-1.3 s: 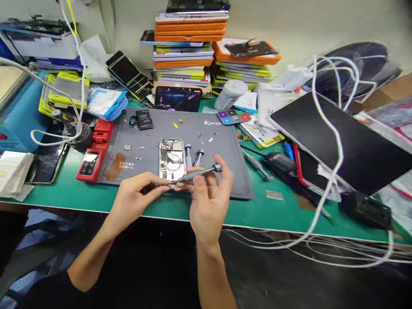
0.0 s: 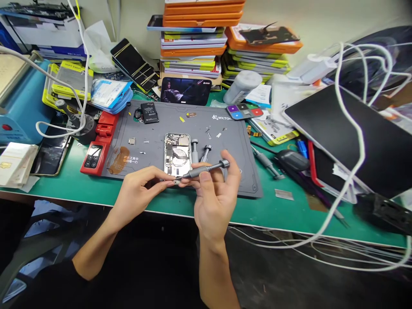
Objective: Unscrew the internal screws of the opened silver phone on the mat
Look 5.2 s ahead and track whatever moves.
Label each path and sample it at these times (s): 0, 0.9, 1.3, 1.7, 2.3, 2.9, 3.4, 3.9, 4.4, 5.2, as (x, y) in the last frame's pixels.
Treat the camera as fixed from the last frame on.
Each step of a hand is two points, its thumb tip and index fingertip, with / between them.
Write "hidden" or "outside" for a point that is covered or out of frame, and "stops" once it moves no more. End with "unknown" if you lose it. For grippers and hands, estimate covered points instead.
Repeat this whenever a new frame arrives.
thick gray precision screwdriver: (204, 170) (203, 171) (204, 170) (204, 171) (202, 170) (202, 170) (213, 173) (229, 180) (215, 176) (209, 177)
right hand: (203, 172)/(221, 153) (202, 172)/(221, 153) (202, 172)/(220, 152) (203, 171)/(220, 153) (201, 173)/(217, 153) (201, 173)/(218, 152) (216, 177)/(234, 151) (216, 185)/(259, 170) (202, 184)/(233, 169) (201, 183)/(219, 173)

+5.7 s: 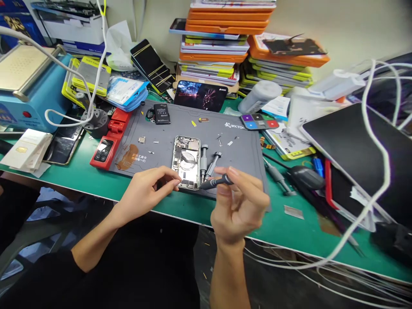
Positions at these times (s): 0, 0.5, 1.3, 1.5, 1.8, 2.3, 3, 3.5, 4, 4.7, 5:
thick gray precision screwdriver: (216, 182) (219, 179) (226, 176) (226, 175) (226, 174) (227, 172) (226, 173) (228, 173) stops
small square metal phone part: (142, 140) (142, 140) (142, 140) (140, 139) (139, 139) (152, 149) (173, 166) hidden hidden hidden hidden
left hand: (180, 181)/(180, 182) (179, 184)/(179, 185) (138, 144)/(136, 137) (139, 142)/(136, 138) (137, 142)/(135, 139) (157, 170)/(159, 166) (168, 172)/(169, 166) (174, 175)/(175, 164) (168, 181)/(183, 173) (170, 178)/(178, 175) (173, 181)/(180, 175)
right hand: (213, 185)/(232, 177) (208, 185)/(236, 171) (212, 183)/(243, 164) (212, 182)/(244, 164) (212, 182)/(243, 163) (214, 181)/(245, 161) (214, 181)/(244, 160) (215, 180)/(244, 158) stops

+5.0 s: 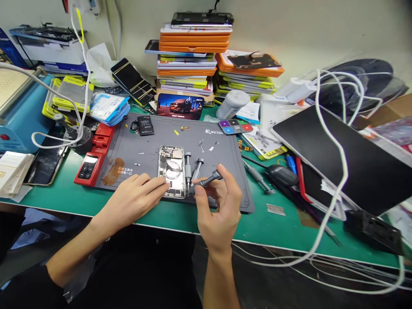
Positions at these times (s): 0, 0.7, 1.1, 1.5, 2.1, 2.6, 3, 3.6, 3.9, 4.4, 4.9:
thick gray precision screwdriver: (209, 179) (209, 180) (210, 179) (209, 181) (210, 180) (209, 180) (209, 180) (179, 192) (172, 191) stops
left hand: (161, 193)/(168, 186) (157, 196)/(166, 185) (151, 194)/(162, 185) (158, 195)/(169, 186) (158, 194)/(166, 186) (161, 187)/(164, 183) (153, 190)/(160, 184) (157, 196)/(163, 185) stops
right hand: (196, 188)/(219, 166) (197, 188)/(221, 166) (197, 188)/(221, 166) (197, 188)/(223, 165) (198, 188)/(221, 165) (198, 188)/(221, 165) (197, 188)/(221, 165) (182, 185)/(173, 175) (178, 187)/(169, 181) stops

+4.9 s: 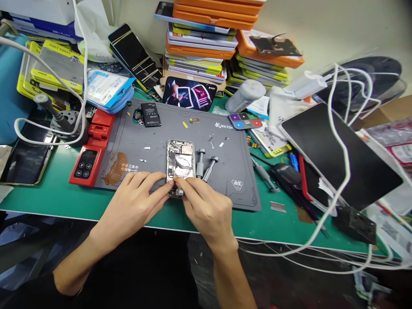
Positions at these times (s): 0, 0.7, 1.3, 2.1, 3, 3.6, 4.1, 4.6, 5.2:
thick gray precision screwdriver: (179, 191) (178, 190) (246, 185) (249, 188) (254, 178) (220, 175) hidden hidden hidden
slim gray precision screwdriver: (210, 169) (210, 169) (210, 169) (210, 169) (210, 169) (210, 169) (210, 169) (203, 167) (216, 175)
left hand: (165, 194)/(172, 182) (165, 194)/(171, 183) (162, 195)/(170, 184) (129, 146)/(127, 146) (127, 144)/(127, 143) (167, 184)/(155, 194) (156, 179)/(146, 198) (161, 180)/(159, 179) (157, 181)/(151, 198)
right hand: (187, 185)/(176, 178) (188, 186)/(176, 179) (228, 185)/(268, 162) (244, 188)/(285, 168) (238, 179)/(270, 158) (213, 164)/(211, 169) (204, 163)/(204, 174) (206, 168)/(203, 174) (218, 169)/(226, 146)

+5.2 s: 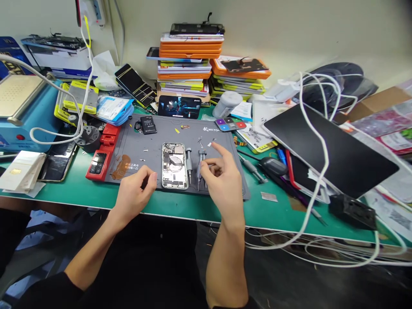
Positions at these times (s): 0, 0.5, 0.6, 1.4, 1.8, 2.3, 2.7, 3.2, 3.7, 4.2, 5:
slim gray precision screwdriver: (202, 167) (214, 167) (219, 169) (194, 168) (193, 168) (193, 167) (192, 167) (192, 167) (192, 167) (197, 167) (173, 160)
left hand: (154, 173)/(150, 187) (161, 178)/(160, 178) (162, 178)/(162, 178) (167, 181)/(169, 182) (167, 181)/(168, 181) (165, 181)/(167, 181) (164, 181)/(167, 180) (165, 181)/(167, 181) (164, 180)/(165, 180) (165, 177)/(163, 169) (157, 178)/(166, 175)
right hand: (203, 162)/(211, 144) (208, 169)/(210, 167) (221, 172)/(233, 163) (194, 175)/(207, 157) (191, 175)/(205, 158) (192, 175)/(205, 157) (193, 176)/(206, 158) (193, 175)/(204, 158) (189, 176)/(201, 159) (199, 174)/(218, 154) (176, 179)/(189, 158)

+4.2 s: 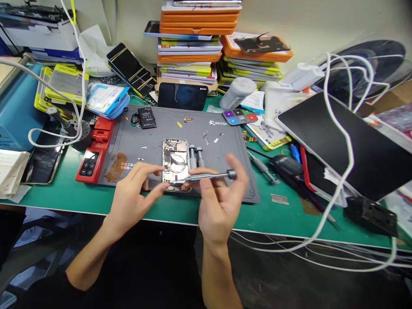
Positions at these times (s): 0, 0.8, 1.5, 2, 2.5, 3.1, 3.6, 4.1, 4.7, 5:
slim gray precision screwdriver: (206, 177) (186, 172) (180, 173) (180, 175) (184, 175) (180, 174) (183, 171) (212, 160) hidden hidden
left hand: (165, 181)/(163, 172) (156, 181)/(166, 176) (156, 182)/(166, 178) (156, 181)/(165, 177) (156, 181)/(165, 176) (156, 180)/(165, 177) (156, 180)/(164, 177) (154, 178)/(163, 178) stops
right hand: (204, 179)/(228, 156) (177, 183)/(195, 162) (180, 182)/(192, 164) (185, 179)/(190, 165) (185, 179)/(189, 167) (183, 177)/(185, 166) (179, 180)/(186, 161) (209, 159)/(209, 144) (192, 154)/(195, 161) (190, 157)/(193, 162)

